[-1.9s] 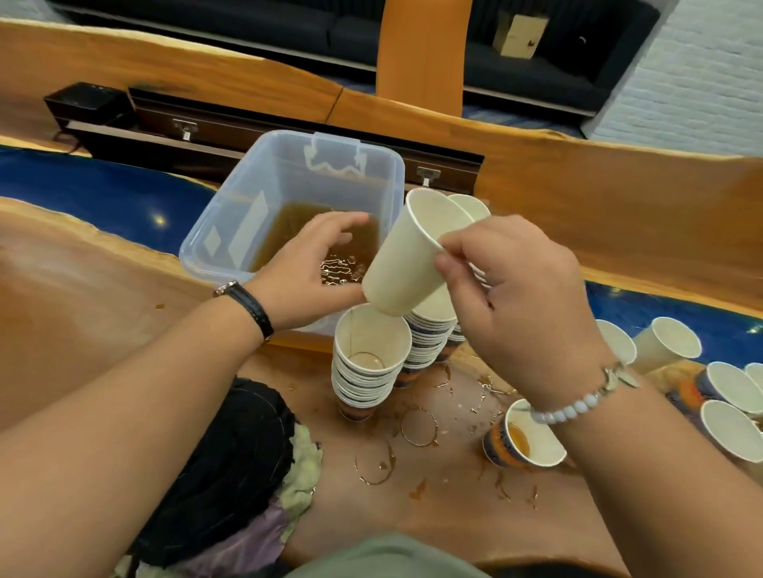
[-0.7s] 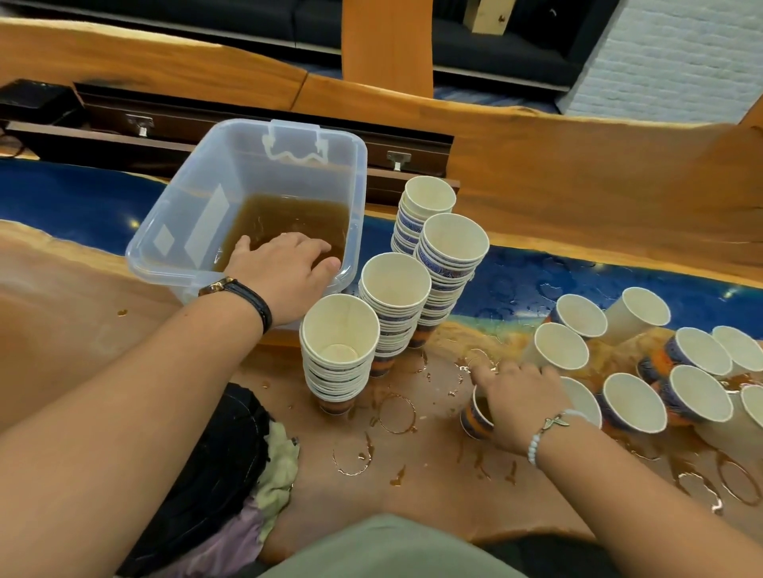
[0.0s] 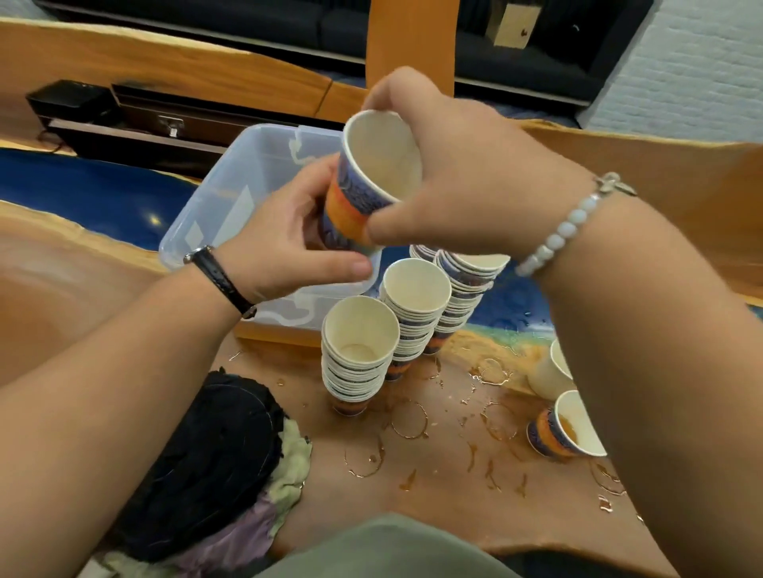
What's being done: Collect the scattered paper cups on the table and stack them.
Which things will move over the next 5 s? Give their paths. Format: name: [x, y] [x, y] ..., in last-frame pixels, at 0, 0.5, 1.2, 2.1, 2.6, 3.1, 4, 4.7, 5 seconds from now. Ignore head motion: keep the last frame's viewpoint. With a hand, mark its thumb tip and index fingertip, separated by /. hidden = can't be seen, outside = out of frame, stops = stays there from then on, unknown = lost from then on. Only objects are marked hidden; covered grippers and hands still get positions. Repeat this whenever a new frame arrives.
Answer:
blue and orange paper cup: [367, 185] [282, 202] [297, 217] [380, 260] [366, 289] [359, 333] stops
blue and orange paper cup: [565, 428] [565, 428] [565, 428] [565, 428] [565, 428] [565, 428] [543, 358] [311, 192] [284, 207]
left hand: [388, 255]/[378, 174] [282, 244]/[272, 184] [282, 245]/[278, 186] [338, 263]/[326, 218] [341, 261]/[333, 241] [345, 258]/[328, 234] [459, 253]/[439, 206] [332, 241]/[301, 178] [295, 249]/[269, 184]
right hand: [352, 222]/[359, 109] [357, 263]/[374, 269] [368, 268]/[371, 262] [421, 274]/[414, 275] [395, 319]/[383, 315] [384, 357]/[372, 347] [540, 342]/[547, 352] [368, 233]/[374, 198] [347, 263]/[347, 253]

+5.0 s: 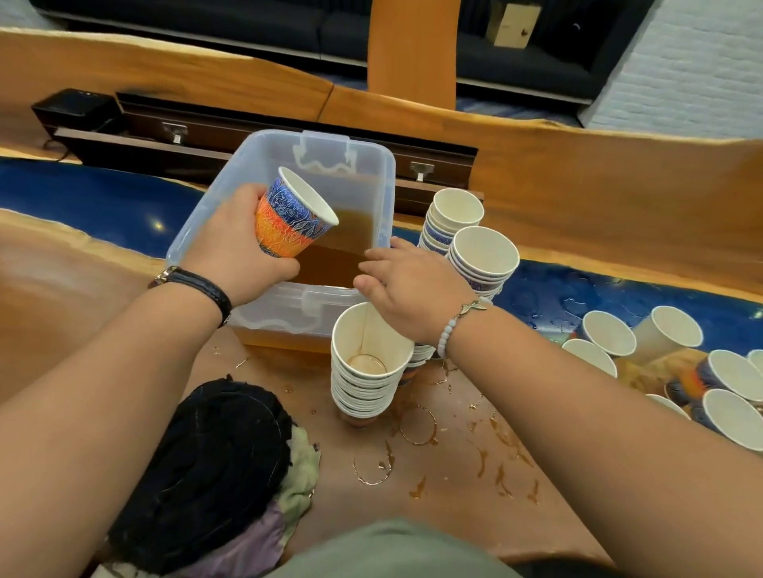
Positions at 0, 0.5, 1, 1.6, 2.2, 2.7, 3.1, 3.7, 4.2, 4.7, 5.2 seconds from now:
blue and orange paper cup: [292, 214] [290, 228] [294, 236] [432, 205] [424, 291] stops
white paper cup: [590, 356] [590, 356] [590, 356] [590, 356] [590, 356] [557, 365] [565, 226] [337, 175] [294, 230] [316, 218] [435, 234]
left hand: [303, 256]/[277, 191] [276, 263]/[272, 202] [264, 247]/[283, 197] [381, 264]/[368, 198] [386, 253]/[367, 227] [387, 254]/[367, 231] [385, 244]/[367, 219] [363, 224]/[332, 163] [277, 260]/[279, 206] [307, 256]/[305, 193] [377, 226]/[362, 202]
right hand: [355, 269]/[355, 259] [354, 273]/[354, 265] [352, 273]/[352, 267] [461, 208]/[456, 210] [481, 303]/[461, 278] [573, 355]/[562, 355] [574, 216]/[572, 225] [397, 185]/[374, 147] [393, 287]/[369, 264] [394, 275]/[368, 250] [448, 223]/[452, 233]

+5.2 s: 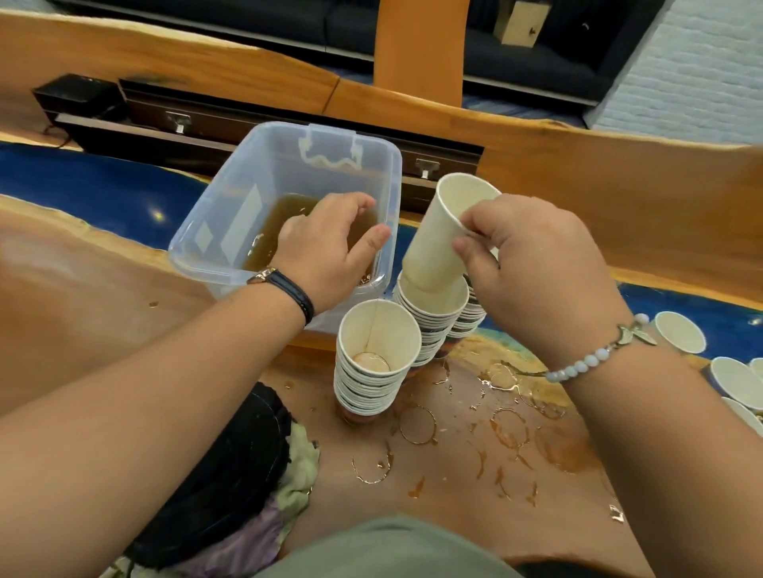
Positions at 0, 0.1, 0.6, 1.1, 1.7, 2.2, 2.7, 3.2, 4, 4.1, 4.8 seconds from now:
white paper cup: [446, 234] [450, 253] [431, 286] stops
blue and orange paper cup: [620, 339] [620, 339] [620, 339] [586, 339] [501, 127] [323, 189] [293, 214] [321, 208] [371, 312] [368, 319] [384, 334]
blue and orange paper cup: [695, 426] [695, 426] [695, 426] [695, 426] [695, 426] [695, 426] [695, 426] [695, 426] [695, 426] [695, 426] [650, 428]
left hand: [384, 223]/[369, 198] [387, 241]/[376, 216] [388, 248]/[382, 225] [389, 249]/[387, 223] [379, 211]/[364, 168] [341, 241]/[316, 182] [273, 242]/[275, 191] [298, 243]/[302, 188] [347, 239]/[326, 221] [348, 241]/[328, 225] [673, 267]/[676, 227]
right hand: [459, 223]/[462, 233] [459, 238]/[461, 246] [535, 278]/[517, 255] [591, 347]/[589, 345] [521, 116]/[510, 106] [384, 215]/[381, 191] [396, 273]/[387, 270] [387, 234]/[386, 223] [392, 345]/[381, 340] [383, 352]/[372, 347] [632, 418]/[654, 422]

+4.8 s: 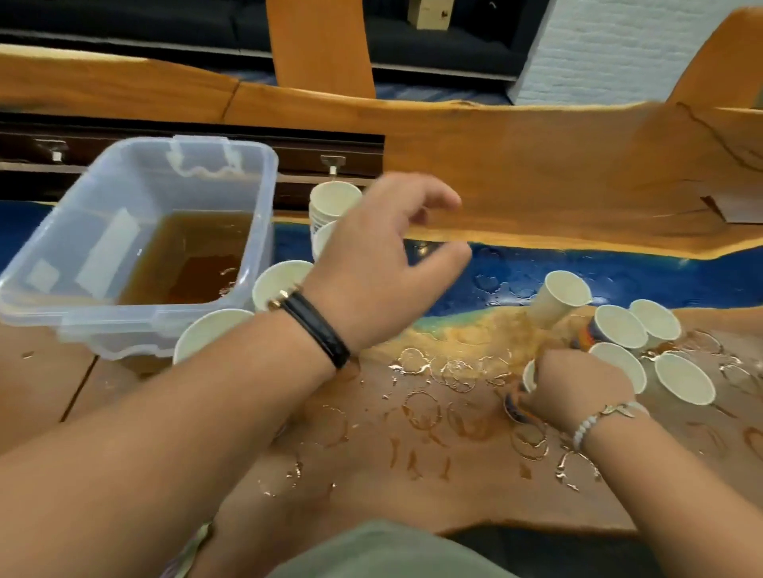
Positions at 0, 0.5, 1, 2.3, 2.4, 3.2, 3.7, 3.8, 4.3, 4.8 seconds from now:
blue and orange paper cup: [526, 389] [529, 320] [301, 90] [223, 162] [253, 152] [336, 188] stops
white paper cup: [558, 298] [558, 298] hidden hidden hidden hidden [543, 307] [543, 294] [429, 134] [198, 109]
left hand: [464, 240]/[464, 200] [531, 374]/[505, 297] [348, 171]/[288, 102] [261, 214]/[234, 151] [295, 210]/[270, 141] [303, 224]/[286, 187] [443, 152]/[427, 127] [458, 165]/[443, 140] [463, 171]/[441, 123] [232, 153]/[178, 99]
right hand: [518, 381]/[539, 381] [536, 344]/[540, 344] [382, 115]/[392, 44] [247, 169]/[257, 134] [278, 136]/[285, 130] [405, 188]/[396, 185] [561, 300]/[559, 302] [563, 292]/[555, 295] [452, 120]/[450, 127] [244, 164]/[231, 134]

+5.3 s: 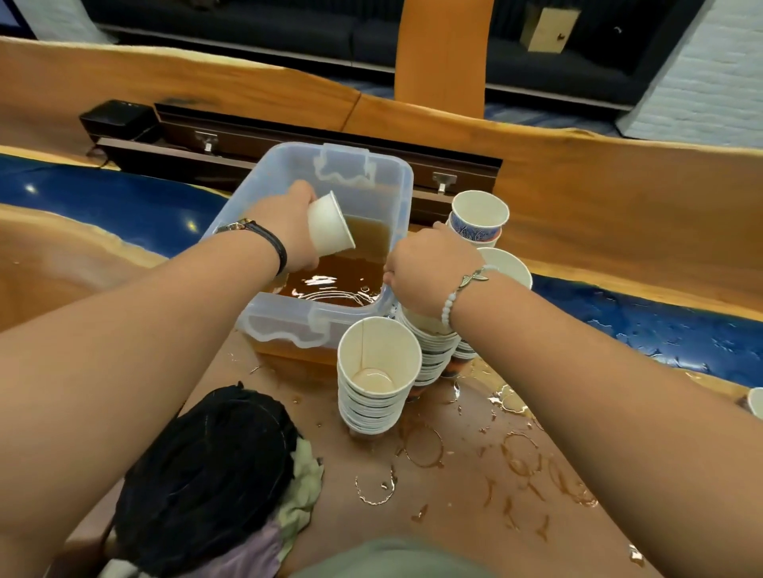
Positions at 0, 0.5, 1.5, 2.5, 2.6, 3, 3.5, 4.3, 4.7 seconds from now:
white paper cup: [328, 226] [330, 246] [491, 271] [496, 276] stops
blue and orange paper cup: outside outside outside [758, 389] outside [557, 133] [313, 221] [349, 223] [452, 189]
left hand: [318, 263]/[314, 205] [303, 262]/[309, 221] [476, 191]/[499, 157] [712, 405]/[696, 309] [732, 393]/[694, 286] [576, 193]/[525, 112] [309, 271]/[300, 198] [345, 261]/[339, 196] [475, 252]/[442, 171]
right hand: [387, 264]/[387, 265] [385, 265]/[393, 264] [497, 292]/[481, 284] outside outside [645, 117]/[625, 82] [393, 296]/[374, 286] [398, 263]/[384, 247] [485, 171]/[484, 179]

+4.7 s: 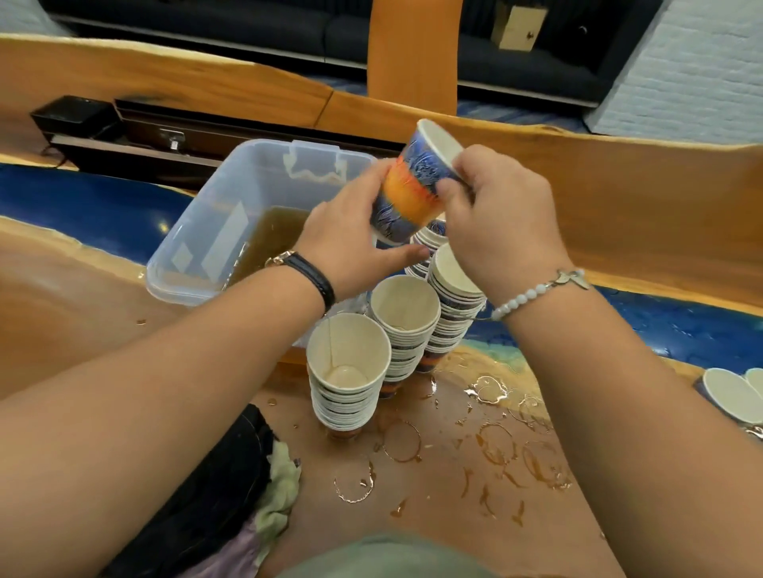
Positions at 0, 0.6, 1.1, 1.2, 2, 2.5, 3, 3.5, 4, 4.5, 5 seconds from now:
blue and orange paper cup: [415, 184] [482, 239] [470, 261] stops
blue and orange paper cup: [727, 394] [727, 394] [727, 394] [686, 406] [622, 172] [315, 174] [281, 250] [365, 213] [412, 270] [406, 300] [406, 300]
left hand: [441, 246]/[407, 166] [437, 247]/[427, 184] [589, 251]/[613, 201] [626, 280]/[651, 241] [690, 224]/[626, 133] [333, 220]/[307, 146] [261, 283]/[262, 222] [385, 253]/[364, 180] [375, 273]/[387, 250] [447, 199]/[458, 177] [651, 381]/[643, 345]
right hand: [446, 166]/[447, 173] [498, 232]/[491, 240] [632, 319]/[631, 299] [703, 369]/[707, 356] [680, 168]/[662, 156] [368, 262]/[355, 256] [357, 280]/[346, 271] [365, 221]/[377, 206] [427, 288]/[424, 282] [478, 327]/[468, 274] outside

